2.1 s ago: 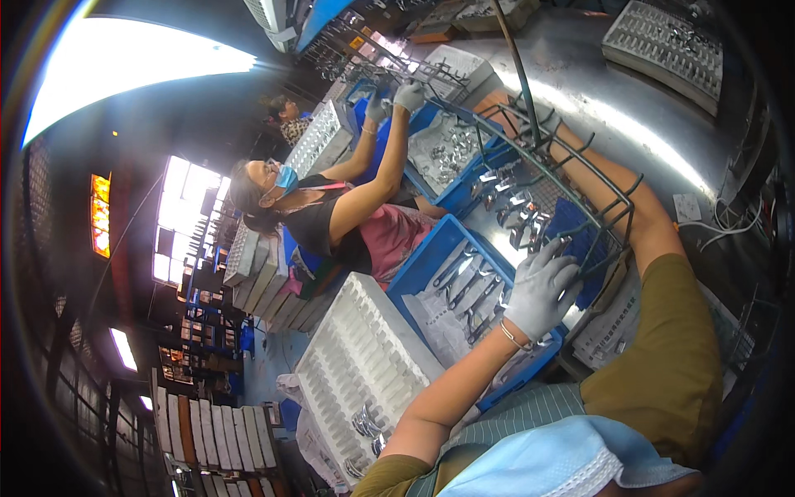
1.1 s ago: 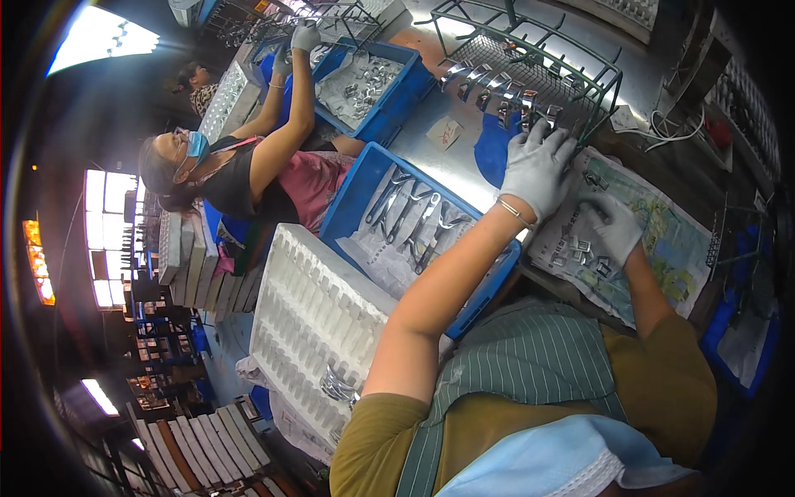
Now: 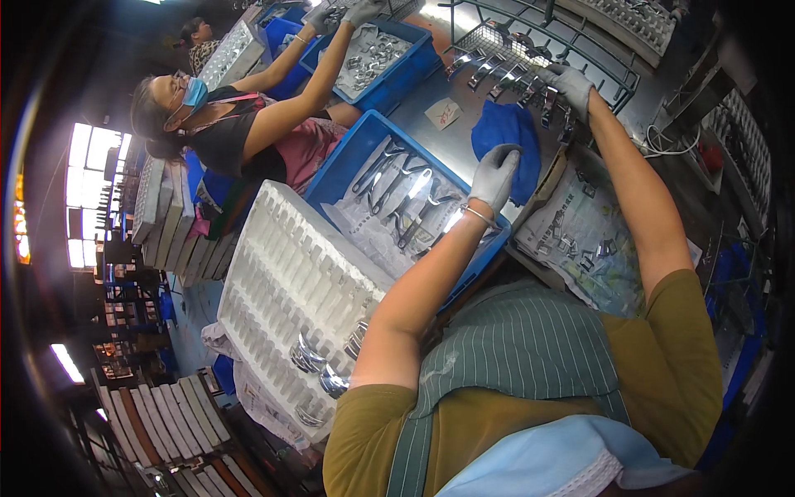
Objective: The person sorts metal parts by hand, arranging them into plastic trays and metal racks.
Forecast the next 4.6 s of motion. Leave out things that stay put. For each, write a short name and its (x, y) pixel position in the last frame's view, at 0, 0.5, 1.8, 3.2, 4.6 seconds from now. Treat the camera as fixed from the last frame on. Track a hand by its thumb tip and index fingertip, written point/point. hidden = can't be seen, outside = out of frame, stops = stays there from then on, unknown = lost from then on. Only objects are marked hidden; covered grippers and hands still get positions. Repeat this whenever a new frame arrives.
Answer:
bunch of curved chrome handles: (549, 102) (565, 113) (399, 208) (326, 304) (331, 305)
left hand: (516, 155)/(519, 151) (517, 158)/(524, 156) (457, 203)/(450, 191) (346, 292)/(349, 292) (347, 318)/(332, 303)
right hand: (535, 70)/(536, 75) (554, 84)/(559, 87) (393, 165)/(404, 169) (361, 303)/(348, 297) (354, 307)/(337, 298)

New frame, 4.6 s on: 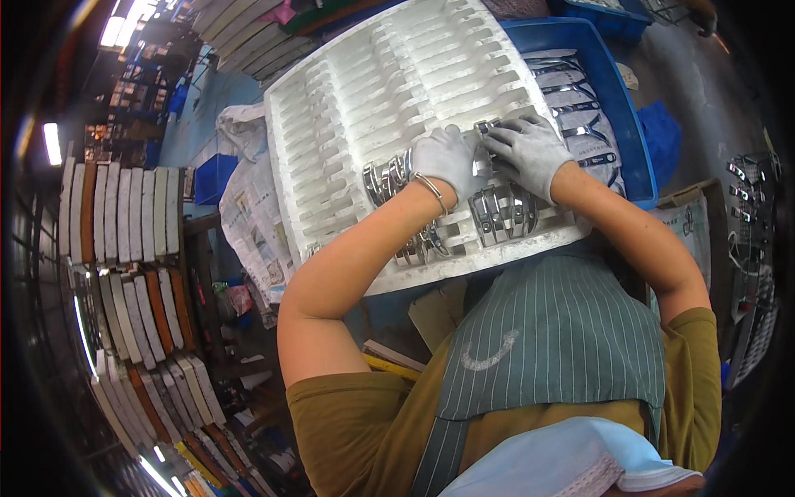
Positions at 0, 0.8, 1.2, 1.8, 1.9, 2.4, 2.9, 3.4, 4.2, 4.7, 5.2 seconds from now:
green wire rack with mesh base: (754, 255) (754, 255) (754, 255) (754, 255) (754, 255) (754, 255) (754, 255) (754, 255) (754, 255) (754, 255) (738, 313)
bunch of curved chrome handles: (740, 196) (740, 196) (752, 223) (753, 229) (752, 235) (748, 259) (715, 192) (301, 211) (321, 215) (275, 239) hidden
left hand: (483, 169)/(470, 143) (439, 161)/(432, 153) (417, 143)/(411, 132) (728, 218)/(728, 197) (727, 222)/(728, 201) (732, 245)/(724, 226) (700, 208)/(691, 167) (306, 197)/(301, 191) (313, 204)/(295, 190) (297, 201)/(289, 197) (614, 117)/(610, 98)
right hand: (505, 162)/(491, 140) (753, 225)/(755, 221) (743, 202)/(736, 208) (743, 204)/(730, 203) (741, 207)/(731, 208) (741, 216)/(726, 218) (695, 133)/(683, 127) (653, 144)/(644, 132) (652, 168)/(647, 158) (658, 218)/(657, 207) (729, 310)/(734, 309)

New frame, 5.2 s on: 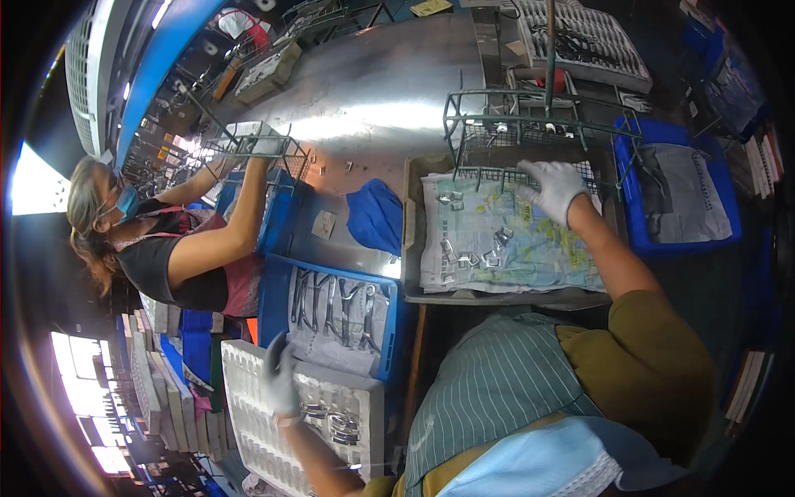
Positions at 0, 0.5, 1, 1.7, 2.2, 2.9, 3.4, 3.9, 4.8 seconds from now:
green wire rack with mesh base: (534, 149) (534, 165) (542, 171) (541, 171) (554, 167) (554, 166) (561, 164) (580, 164) (596, 172)
bunch of curved chrome handles: (528, 128) (528, 128) (528, 128) (528, 128) (528, 128) (531, 133) (530, 116) (529, 113) (547, 129)
left hand: (287, 354)/(281, 340) (457, 144)/(465, 135) (490, 172)/(503, 173) (501, 137)/(506, 127) (533, 170)/(540, 160) (534, 152)/(538, 154) (536, 136)/(540, 139) (536, 135)/(546, 139) (548, 139)/(555, 141)
right hand: (518, 185)/(525, 162) (531, 224)/(533, 197) (546, 230)/(554, 215) (555, 231)/(563, 218) (558, 227)/(566, 215) (560, 226)/(568, 214) (571, 216)/(576, 207) (606, 167)/(611, 151) (609, 151)/(612, 147)

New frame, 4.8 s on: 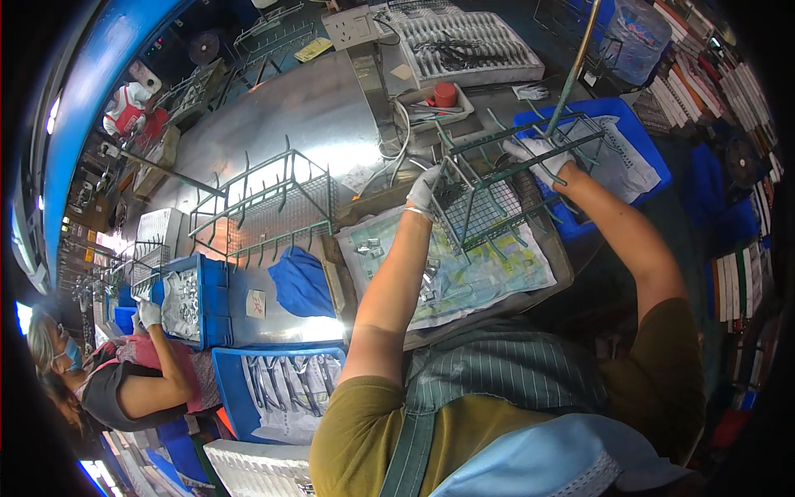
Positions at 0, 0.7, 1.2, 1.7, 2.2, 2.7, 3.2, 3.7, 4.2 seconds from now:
green wire rack with mesh base: (509, 180) (501, 179) (511, 186) (520, 184) (537, 191) (544, 179) (564, 180) (582, 176) hidden
bunch of curved chrome handles: (447, 178) (430, 192) (464, 196) (483, 185) (492, 172) (482, 174) (515, 173) (511, 178) (357, 328)
left hand: (452, 165)/(460, 164) (424, 171)/(434, 167) (452, 171)/(462, 169) (469, 170)/(473, 175) (484, 180)/(493, 182) (472, 181)/(484, 168) (499, 181)/(508, 170) (502, 181)/(507, 178) (393, 280)/(409, 268)
right hand: (518, 155)/(519, 149) (512, 159)/(507, 150) (525, 161)/(513, 153) (529, 156)/(517, 147) (524, 124)/(517, 121) (509, 151)/(500, 148) (553, 140)/(558, 126) (560, 127)/(563, 125) (524, 226)/(515, 232)

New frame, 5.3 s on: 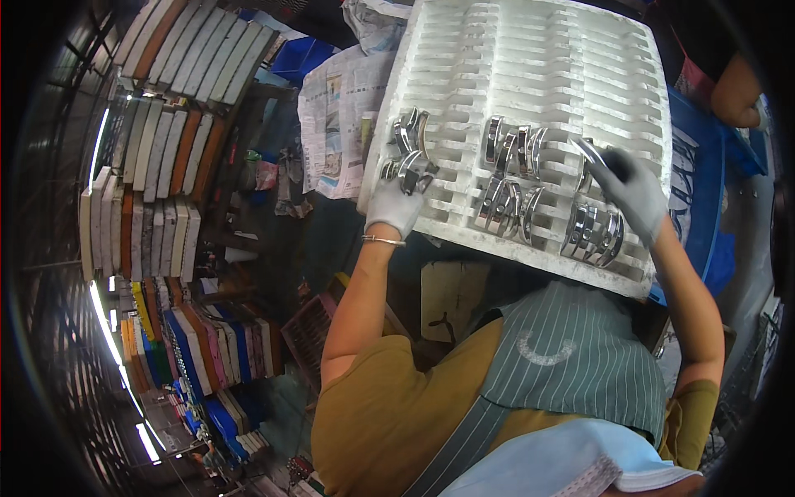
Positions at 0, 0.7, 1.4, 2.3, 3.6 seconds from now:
bunch of curved chrome handles: (410, 171) (430, 74) (419, 64) (427, 87) (429, 85)
single curved chrome handle: (590, 155) (525, 98) stops
left hand: (420, 192)/(409, 189) (416, 84)/(410, 78) (428, 70)/(413, 72) (422, 88)/(416, 88) (423, 76)/(414, 67)
right hand: (591, 169)/(595, 167) (525, 96)/(535, 73) (591, 116)/(597, 96) (599, 132)/(602, 114) (600, 141)/(601, 125)

